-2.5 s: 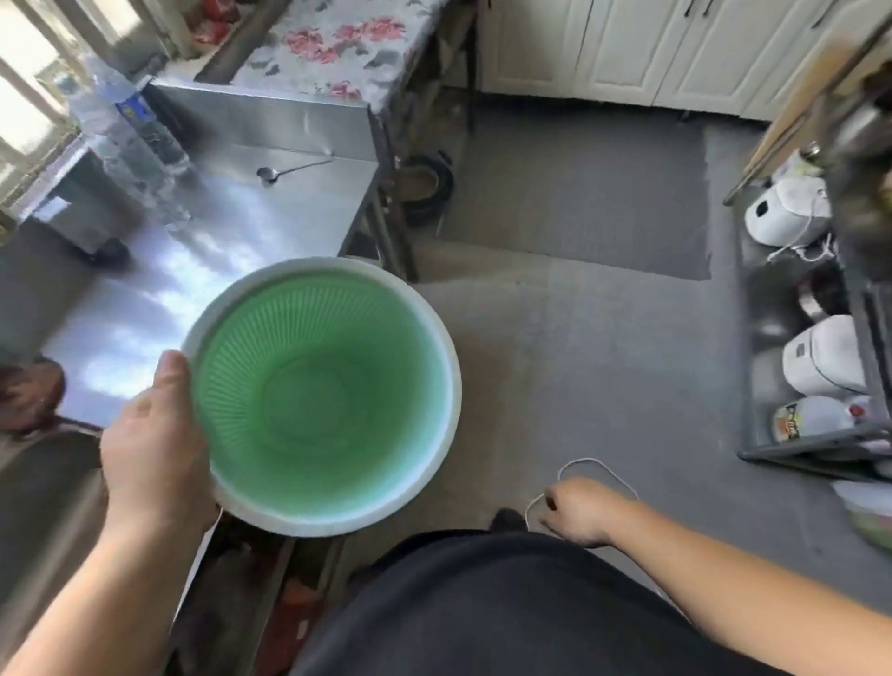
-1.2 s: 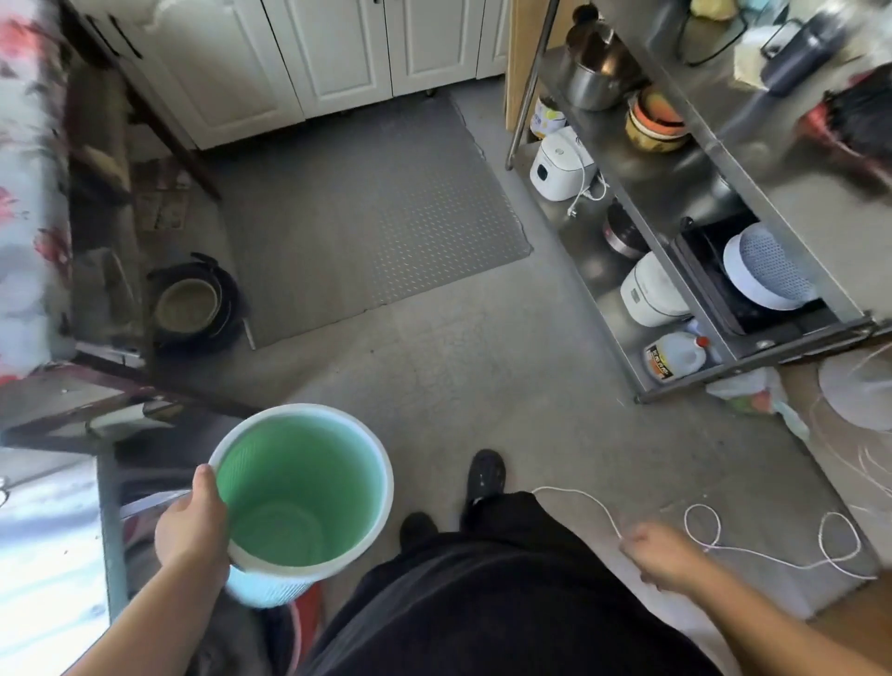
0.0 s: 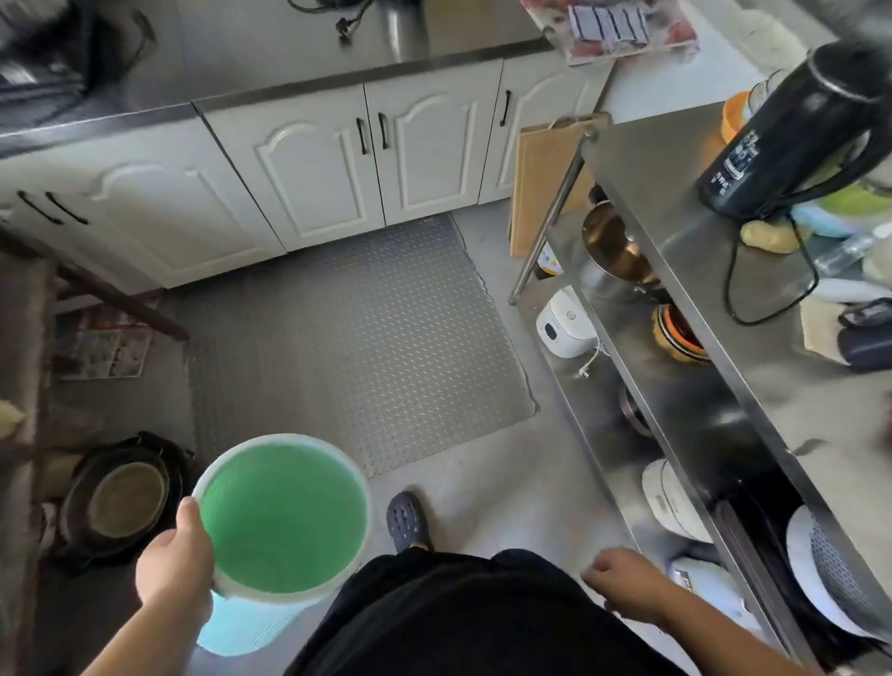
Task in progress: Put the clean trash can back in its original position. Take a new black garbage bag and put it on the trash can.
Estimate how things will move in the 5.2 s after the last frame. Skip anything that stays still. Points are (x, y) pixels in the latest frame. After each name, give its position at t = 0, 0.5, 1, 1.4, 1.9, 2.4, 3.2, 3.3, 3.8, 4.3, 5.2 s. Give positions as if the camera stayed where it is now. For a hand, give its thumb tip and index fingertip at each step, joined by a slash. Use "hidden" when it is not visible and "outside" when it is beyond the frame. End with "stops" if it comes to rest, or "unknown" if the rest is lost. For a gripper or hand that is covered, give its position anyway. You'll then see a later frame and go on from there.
green plastic trash can: (279, 530) (342, 333) (386, 199) (401, 166) (446, 218) (462, 242) (464, 251) stops
left hand: (184, 502)/(211, 551) (266, 297)/(282, 341) (324, 171)/(333, 205) (356, 127)/(362, 155) (404, 199)/(412, 209) (427, 228)/(434, 235) (424, 240)/(427, 251) (420, 248)/(420, 257) (435, 213)/(428, 212) (433, 151)/(421, 151) (458, 167)/(452, 167)
right hand: (591, 581)/(609, 594) (589, 391)/(601, 396) (553, 251)/(562, 248) (497, 205)/(503, 207) (459, 270)/(468, 270) (463, 290)/(468, 291) (463, 286)/(468, 290) (464, 283)/(468, 289) (481, 225)/(488, 231) (530, 175)/(536, 179) (501, 319)/(494, 319)

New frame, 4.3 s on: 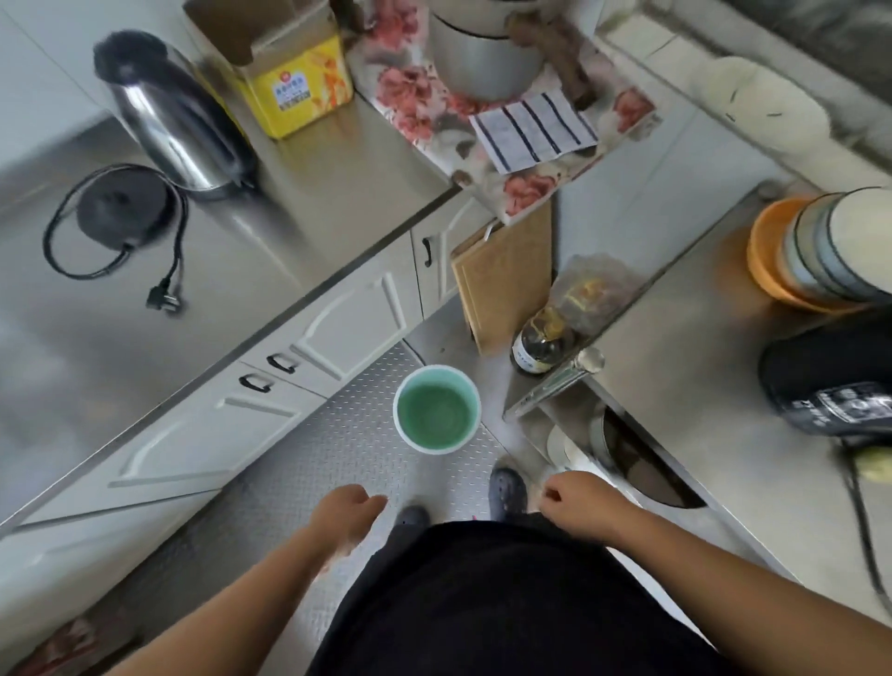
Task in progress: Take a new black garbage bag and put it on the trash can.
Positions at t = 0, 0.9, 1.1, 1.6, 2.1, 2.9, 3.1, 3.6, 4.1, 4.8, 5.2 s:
left hand: (382, 496)/(368, 519) (434, 519)/(423, 517) (529, 603)/(518, 607) outside outside outside outside outside outside outside outside
right hand: (546, 501)/(561, 517) outside outside outside outside outside outside outside outside outside unknown

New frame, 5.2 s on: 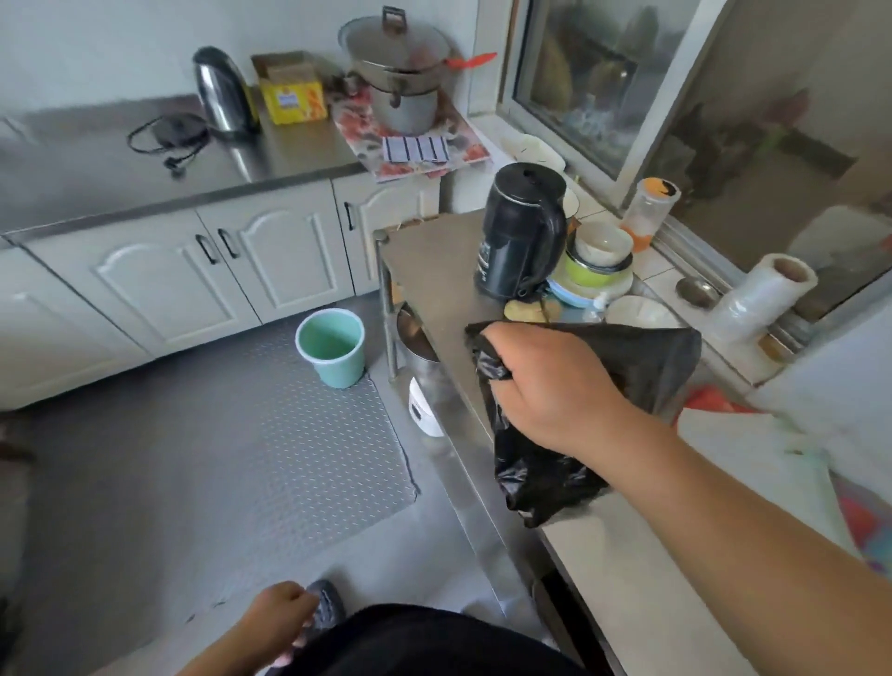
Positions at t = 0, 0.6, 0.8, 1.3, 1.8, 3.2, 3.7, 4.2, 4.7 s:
black garbage bag: (578, 418) (316, 518) (329, 510) (386, 449) (333, 333) (276, 193) (239, 184) (236, 184) (212, 99)
left hand: (308, 605)/(305, 626) outside (15, 663)/(3, 674) (125, 478)/(122, 493) (155, 355)/(155, 365) (238, 188)/(256, 178) (209, 158)/(221, 162) (209, 133)/(219, 135) (207, 73)/(221, 80)
right hand: (498, 372)/(509, 374) (259, 499)/(254, 502) (290, 492)/(292, 501) (373, 424)/(367, 428) (311, 309)/(308, 317) (299, 177)/(294, 184) (263, 155)/(273, 175) (290, 176)/(305, 182) (250, 205)/(278, 238)

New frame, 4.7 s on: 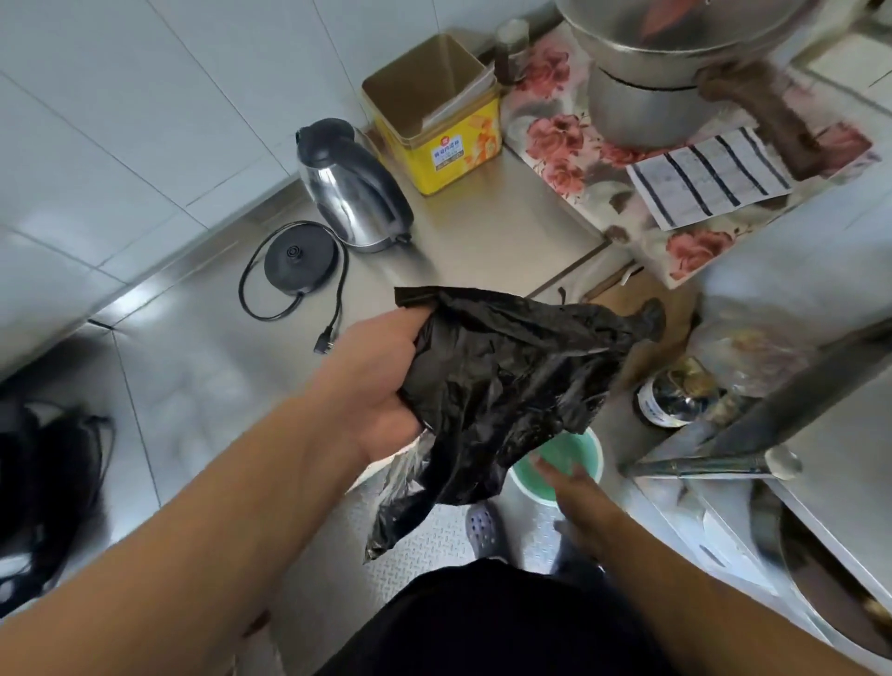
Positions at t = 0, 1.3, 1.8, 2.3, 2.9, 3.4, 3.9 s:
black garbage bag: (495, 390) (484, 459) (467, 462) (469, 433) (493, 407) (509, 427) (524, 449)
left hand: (455, 315)/(490, 321) (479, 346)/(494, 345) (441, 296)/(446, 322) (404, 382)/(396, 353) (457, 368)/(469, 371) (445, 418)/(460, 400) (455, 430)/(476, 415)
right hand: (520, 454)/(548, 459) (450, 463)/(482, 424) (482, 410)/(486, 431) (535, 361)/(546, 394) (543, 357)/(516, 370) (604, 393)/(591, 407) (543, 416)/(574, 409)

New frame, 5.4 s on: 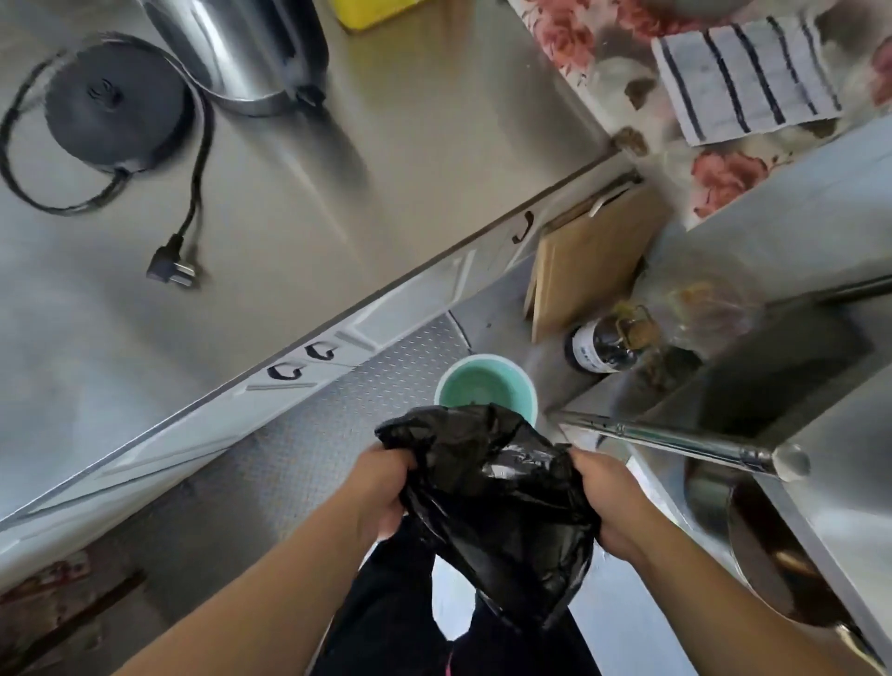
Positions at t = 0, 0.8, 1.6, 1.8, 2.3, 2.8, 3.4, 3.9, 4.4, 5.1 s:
black garbage bag: (495, 505) (500, 429) (461, 404) (464, 399) (484, 394) (487, 422) (481, 427) (482, 425) (480, 415) (480, 401)
left hand: (415, 477)/(435, 451) (458, 417)/(466, 410) (426, 399)/(432, 388) (430, 399)/(435, 388) (430, 401)/(435, 393) (439, 427)/(440, 420) (438, 441)/(443, 435) (434, 440)/(438, 433) (423, 423)/(415, 407) (445, 386)/(447, 366)
right hand: (552, 459)/(536, 460) (542, 415)/(531, 419) (504, 392)/(495, 396) (509, 383)/(500, 395) (555, 372)/(545, 386) (524, 437)/(539, 430) (539, 447)/(536, 441) (540, 447)/(541, 443) (538, 412)/(546, 409) (524, 380)/(522, 381)

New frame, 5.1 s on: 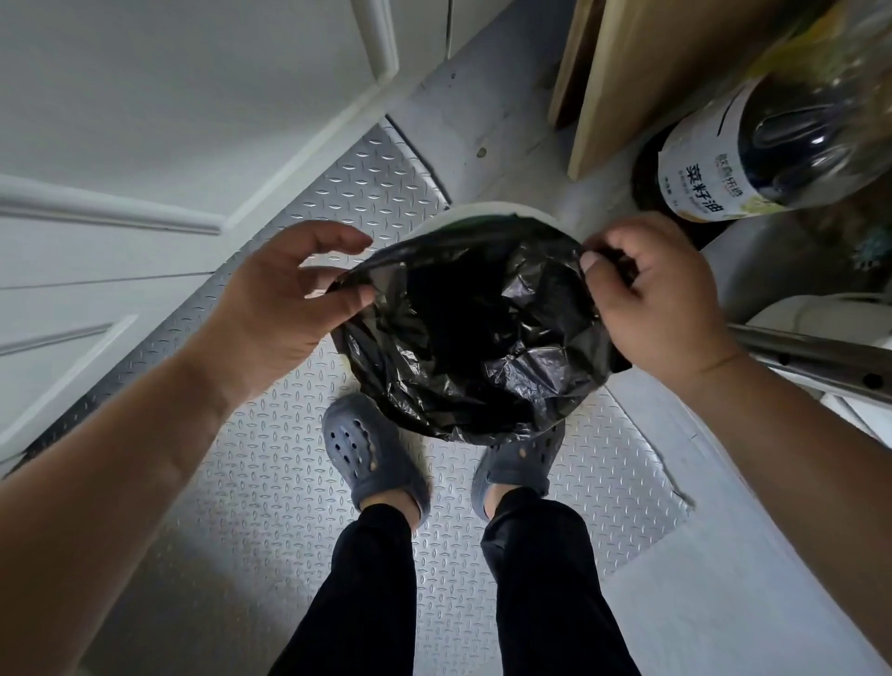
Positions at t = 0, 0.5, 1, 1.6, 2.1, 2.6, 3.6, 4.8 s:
black garbage bag: (477, 328) (473, 313) (482, 315) (488, 320) (492, 322) (491, 315) stops
left hand: (375, 301)/(368, 241) (361, 231)/(384, 240) (394, 251)/(401, 259) (363, 345)/(390, 354) (402, 396)/(422, 392) (402, 388)/(406, 392) (466, 437)/(466, 423) (458, 383)/(476, 365)
right hand: (591, 256)/(585, 258) (557, 204)/(562, 207) (541, 195)/(540, 207) (613, 289)/(598, 289) (615, 352)/(600, 320) (617, 314)/(599, 299) (542, 421)/(550, 414) (532, 372)/(516, 363)

